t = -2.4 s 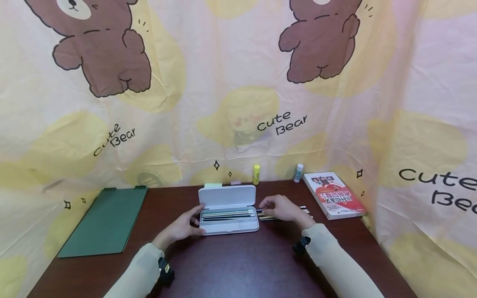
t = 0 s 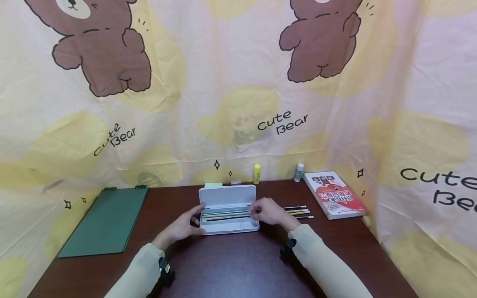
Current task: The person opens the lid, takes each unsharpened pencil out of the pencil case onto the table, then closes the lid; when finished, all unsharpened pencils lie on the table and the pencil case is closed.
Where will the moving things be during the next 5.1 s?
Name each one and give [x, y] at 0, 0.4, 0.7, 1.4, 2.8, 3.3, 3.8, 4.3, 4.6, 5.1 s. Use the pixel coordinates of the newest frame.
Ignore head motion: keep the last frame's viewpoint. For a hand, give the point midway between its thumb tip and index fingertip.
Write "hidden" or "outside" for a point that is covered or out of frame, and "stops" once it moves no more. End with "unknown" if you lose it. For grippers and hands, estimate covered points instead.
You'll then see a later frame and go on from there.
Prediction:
black pencil: [230, 218] [237, 216] [245, 215] [271, 214] [285, 221] stops
right hand: [254, 217] [262, 215] [271, 213] [296, 215] [308, 219] [296, 214] [276, 211] [258, 210] [253, 214] [251, 220]

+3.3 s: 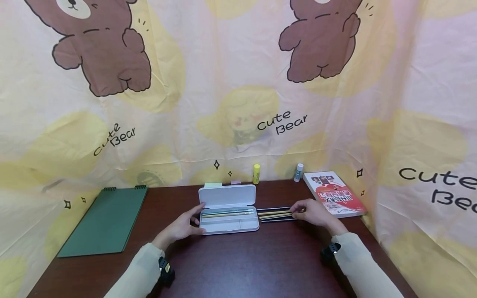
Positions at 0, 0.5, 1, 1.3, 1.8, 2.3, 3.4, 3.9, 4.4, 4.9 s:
yellow pencil: [226, 214] [226, 214] [226, 214] [226, 214] [227, 219] [227, 219] [230, 218] [244, 215] [264, 215] [282, 216]
right hand: [296, 214] [276, 210] [257, 210] [253, 214] [251, 220] [252, 219] [254, 217] [269, 212] [289, 212] [304, 216]

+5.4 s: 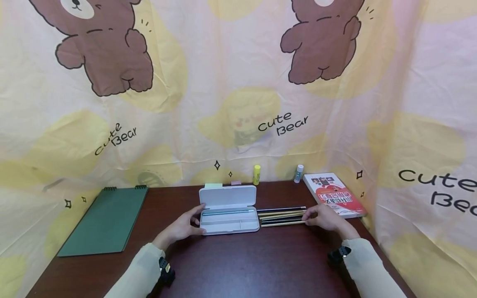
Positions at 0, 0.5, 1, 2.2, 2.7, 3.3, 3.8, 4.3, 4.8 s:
dark green pencil: [227, 211] [227, 211] [227, 211] [227, 211] [227, 211] [226, 220] [227, 219] [232, 217] [249, 215]
right hand: [309, 222] [307, 219] [295, 213] [253, 218] [251, 222] [251, 221] [251, 220] [258, 217] [275, 214]

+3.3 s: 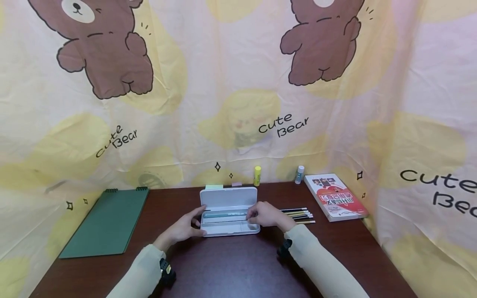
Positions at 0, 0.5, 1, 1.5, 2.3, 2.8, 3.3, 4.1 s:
dark green pencil: [227, 221] [228, 220] [233, 218] [250, 216] [283, 218] [287, 226] stops
right hand: [252, 222] [252, 222] [259, 218] [276, 215] [307, 221] [312, 225] [309, 222] [298, 215]

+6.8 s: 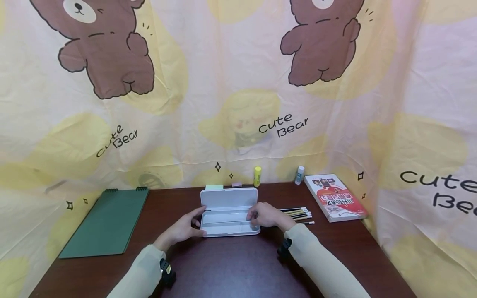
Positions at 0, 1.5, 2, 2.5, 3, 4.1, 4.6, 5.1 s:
light teal pencil: [227, 222] [251, 220] [274, 219] [286, 224] [287, 227] stops
right hand: [254, 224] [277, 216] [300, 217] [310, 222] [310, 223] [288, 210] [267, 200] [261, 195]

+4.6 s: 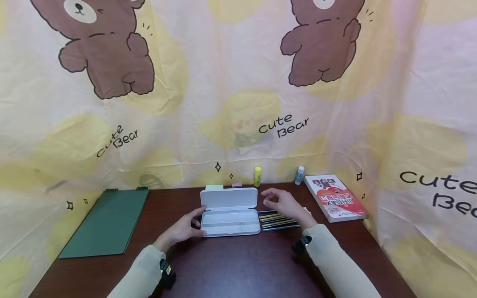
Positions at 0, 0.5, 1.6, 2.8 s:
right hand: [267, 200] [261, 196] [261, 201] [258, 220]

